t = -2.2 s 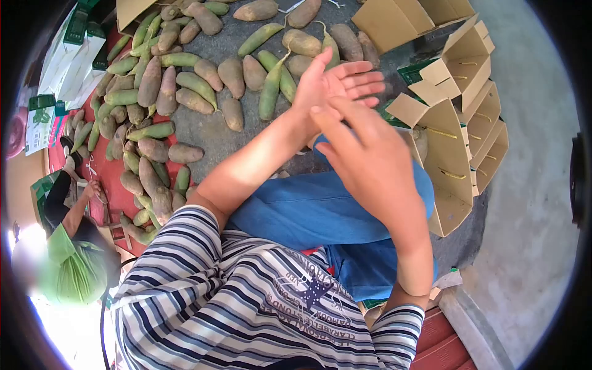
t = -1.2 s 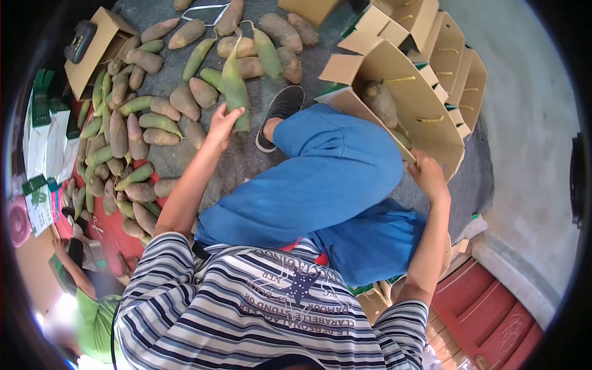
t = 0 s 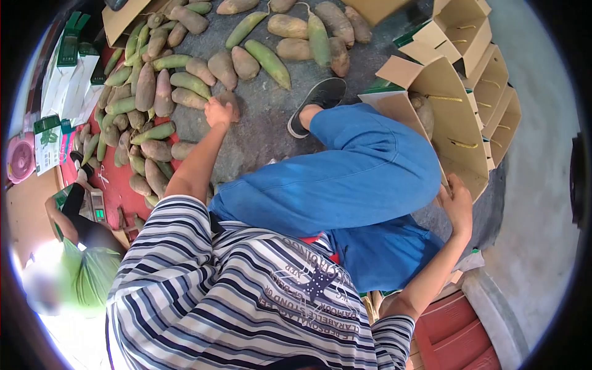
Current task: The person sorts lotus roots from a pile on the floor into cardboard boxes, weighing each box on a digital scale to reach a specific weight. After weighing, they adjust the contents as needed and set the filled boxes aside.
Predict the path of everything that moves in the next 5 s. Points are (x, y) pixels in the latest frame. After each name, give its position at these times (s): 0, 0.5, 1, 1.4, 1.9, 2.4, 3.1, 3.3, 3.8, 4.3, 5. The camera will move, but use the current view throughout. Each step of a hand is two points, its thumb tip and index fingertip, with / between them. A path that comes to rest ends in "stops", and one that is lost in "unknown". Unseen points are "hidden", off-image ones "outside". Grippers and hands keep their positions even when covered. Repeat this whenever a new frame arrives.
cardboard box with yellow handles: (439, 128) (452, 127) (475, 156) (457, 141) (451, 121) (467, 131) (474, 169) (474, 174) (475, 180) (474, 180) (468, 189)
short brown radish: (228, 105) (243, 102) (447, 89) (421, 86) (421, 86) (421, 86) (421, 86) (421, 86) (423, 90) (422, 104) hidden
green radish with curled root: (319, 40) (319, 40) (319, 40) (319, 40) (319, 40) (322, 42) (429, 130) stops
left hand: (230, 103)/(212, 97) (250, 99)/(247, 106) (445, 118)/(457, 76) (287, 90)/(283, 88) (316, 66)/(307, 65) (318, 48)/(314, 54) (469, 120)/(479, 92) (487, 144)/(500, 124) (416, 82)/(427, 80) (429, 112)/(428, 91) (491, 184)/(494, 163)

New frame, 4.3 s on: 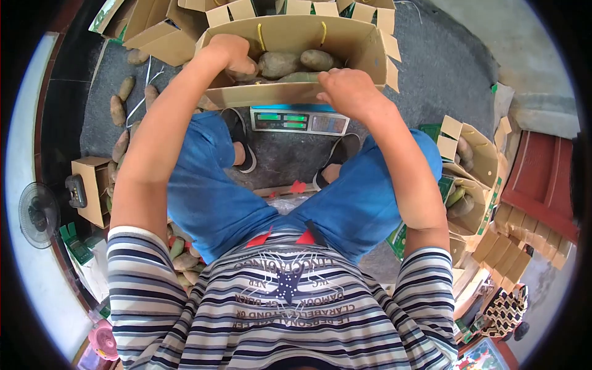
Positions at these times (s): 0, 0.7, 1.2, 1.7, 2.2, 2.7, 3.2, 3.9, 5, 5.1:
cardboard box with yellow handles: (294, 60) (294, 69) (297, 75) (295, 70) (306, 81) (311, 84) (320, 86) (321, 72) (313, 68) (313, 68)
green cardboard box with radishes: (455, 250) (455, 250) (455, 250) (455, 250) (455, 250) (455, 250) (455, 250) (428, 247) (418, 245) (419, 244)
left hand: (246, 69)/(233, 59) (289, 43)/(268, 32) (298, 99)/(286, 79) (305, 100)/(297, 81) (331, 74)/(335, 40) (335, 60)/(336, 22) (335, 60)/(335, 25) (316, 91)/(318, 65) (298, 96)/(302, 73) (295, 97)/(300, 73)
right hand: (321, 96)/(329, 85) (319, 91)/(329, 81) (313, 75)/(328, 77) (318, 78)/(332, 77) (336, 53)/(349, 48) (350, 43)/(357, 47) (359, 45)/(360, 46) (451, 235)/(455, 234) (413, 266)/(405, 268) (415, 268)/(409, 268)

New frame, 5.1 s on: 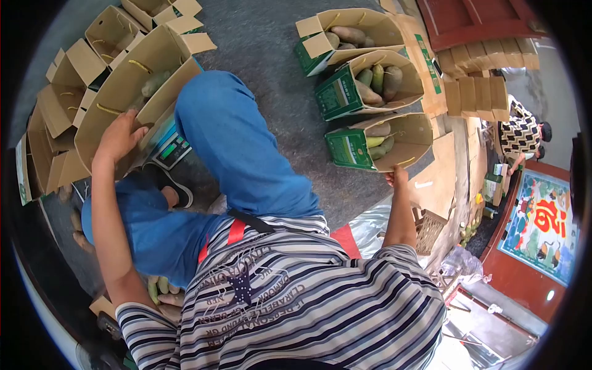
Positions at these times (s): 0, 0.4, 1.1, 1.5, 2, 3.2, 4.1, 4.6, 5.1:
cardboard box with yellow handles: (139, 100) (137, 100) (137, 111) (136, 115) (134, 109) (199, 51) outside outside outside
green cardboard box with radishes: (380, 142) (382, 150) (358, 147) stops
cardboard box with yellow handles: (159, 11) (159, 11) (159, 11) (159, 11) (159, 11) (159, 11) (159, 11) (131, 3) (139, 4)
left hand: (142, 130)/(135, 111) (144, 131)/(137, 113) (142, 126)/(133, 109) (132, 128)/(122, 111) (84, 141)/(75, 144) (129, 82)/(136, 82) (186, 109)/(186, 103) (149, 119)/(147, 110) (144, 130)/(141, 120)
right hand: (393, 164)/(388, 169) (394, 172)/(389, 180) (202, 313)/(171, 288) (151, 297)/(127, 281) (183, 36)/(199, 38) outside outside (175, 12)/(168, 8) (179, 22)/(178, 16)

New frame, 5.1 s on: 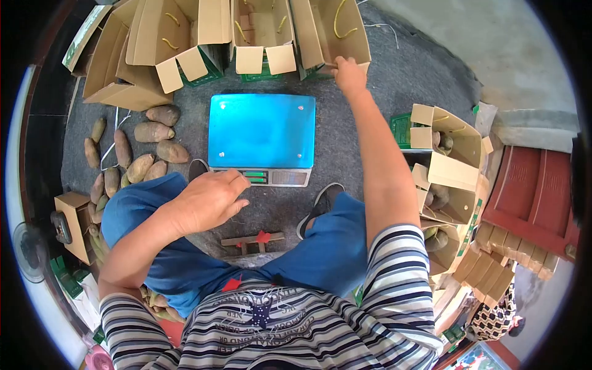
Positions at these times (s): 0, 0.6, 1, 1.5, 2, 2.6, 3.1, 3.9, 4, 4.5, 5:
cardboard box with yellow handles: (331, 35) (375, 98) (371, 103) (304, 112) (246, 120) (259, 102) stops
left hand: (242, 204)/(244, 186) (242, 209)/(241, 192) (238, 212)/(236, 197) (244, 226)/(244, 215) (230, 199)/(234, 191) (123, 276)/(108, 277) (184, 257)/(182, 254) (183, 286)/(177, 284) (176, 287)/(171, 285) (135, 279)/(129, 283) (133, 272)/(127, 279)
right hand: (334, 72)/(337, 63) (406, 154)/(403, 155) (360, 122)/(372, 120) (344, 193)/(345, 173) (269, 179)/(261, 157) unknown

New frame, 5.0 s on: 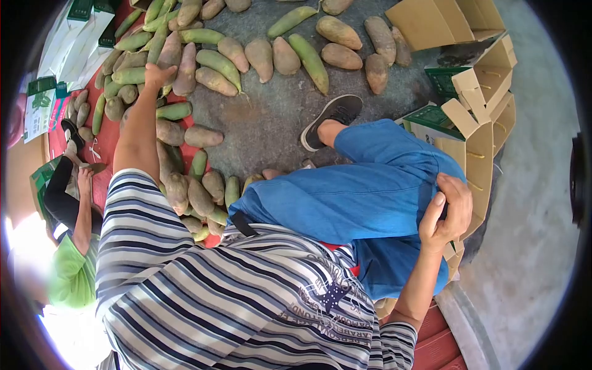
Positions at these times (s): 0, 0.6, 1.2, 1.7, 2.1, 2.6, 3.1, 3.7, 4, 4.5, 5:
cardboard box with yellow handles: (464, 166) (464, 166) (464, 166) (464, 166) (464, 166) (464, 166) (464, 166) (459, 166) (461, 179) (458, 173) (454, 166)
large pinkish-brown radish: (169, 53) (184, 56) (289, 104) stops
tapered pink radish: (186, 70) (185, 67) (184, 65) (185, 70) (184, 68) (202, 110) (225, 112) (411, 106) (489, 178) hidden hidden
left hand: (172, 69)/(150, 65) (193, 72)/(167, 66) (192, 79)/(173, 82) (187, 81)/(172, 89) (193, 82)/(173, 87) (214, 113)/(207, 124) (239, 115)/(217, 123) (421, 143)/(413, 96) (480, 195)/(497, 171) (463, 190)/(474, 170) (299, 95)/(280, 77)
right hand: (440, 189)/(441, 178) (441, 193)/(443, 180) (440, 191)/(441, 180) (439, 187)/(439, 175) (439, 185)/(439, 177) (438, 192)/(441, 180) (483, 196)/(489, 182) (452, 196)/(457, 189) (448, 197)/(452, 186) (447, 202)/(451, 191) (451, 197)/(454, 186)

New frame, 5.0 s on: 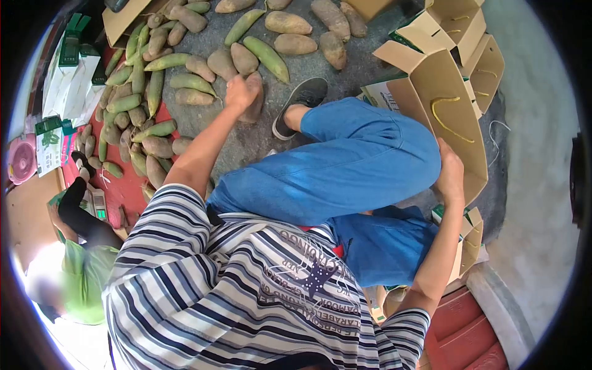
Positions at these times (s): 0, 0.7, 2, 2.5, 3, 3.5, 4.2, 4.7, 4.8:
large pinkish-brown radish: (252, 98) (283, 75) hidden hidden hidden hidden hidden hidden hidden
tan radish: (194, 97) (194, 97) (191, 97) (193, 97) (198, 104) (202, 101) (327, 40) hidden hidden
left hand: (258, 89)/(240, 78) (282, 82)/(274, 81) (216, 104)/(210, 96) (211, 113)/(216, 97) (219, 124)/(214, 112) (215, 93)/(215, 102) (322, 66)/(318, 54) (299, 91)/(296, 80) (285, 92)/(284, 84)

